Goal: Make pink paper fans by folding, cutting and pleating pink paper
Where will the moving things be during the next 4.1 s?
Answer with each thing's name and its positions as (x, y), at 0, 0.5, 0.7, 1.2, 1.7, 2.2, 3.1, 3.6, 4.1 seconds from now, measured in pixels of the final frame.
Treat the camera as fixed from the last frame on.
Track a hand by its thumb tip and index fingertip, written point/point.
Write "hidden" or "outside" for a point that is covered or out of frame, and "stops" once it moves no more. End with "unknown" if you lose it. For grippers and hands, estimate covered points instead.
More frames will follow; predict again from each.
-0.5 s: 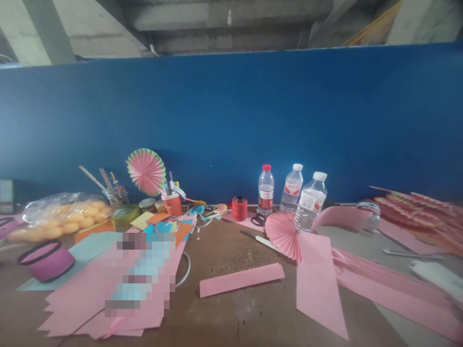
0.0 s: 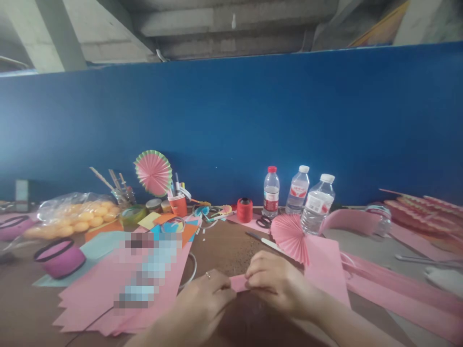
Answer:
folded pink paper strip: (240, 283) (242, 288) (244, 289) (271, 287) (279, 288) (284, 288) (297, 309) (277, 300) (259, 281)
left hand: (224, 304)/(231, 305) (222, 289)/(223, 294) (224, 293)/(226, 296) (228, 294)/(230, 301) (232, 295)/(231, 303) (226, 298)/(229, 304) unknown
right hand: (251, 295)/(245, 291) (255, 278)/(256, 284) (258, 277)/(259, 284) (244, 296)/(244, 295) (239, 293)/(238, 297) (240, 288)/(242, 297) (236, 291)/(242, 295) (234, 288)/(241, 290) (235, 289)/(240, 285)

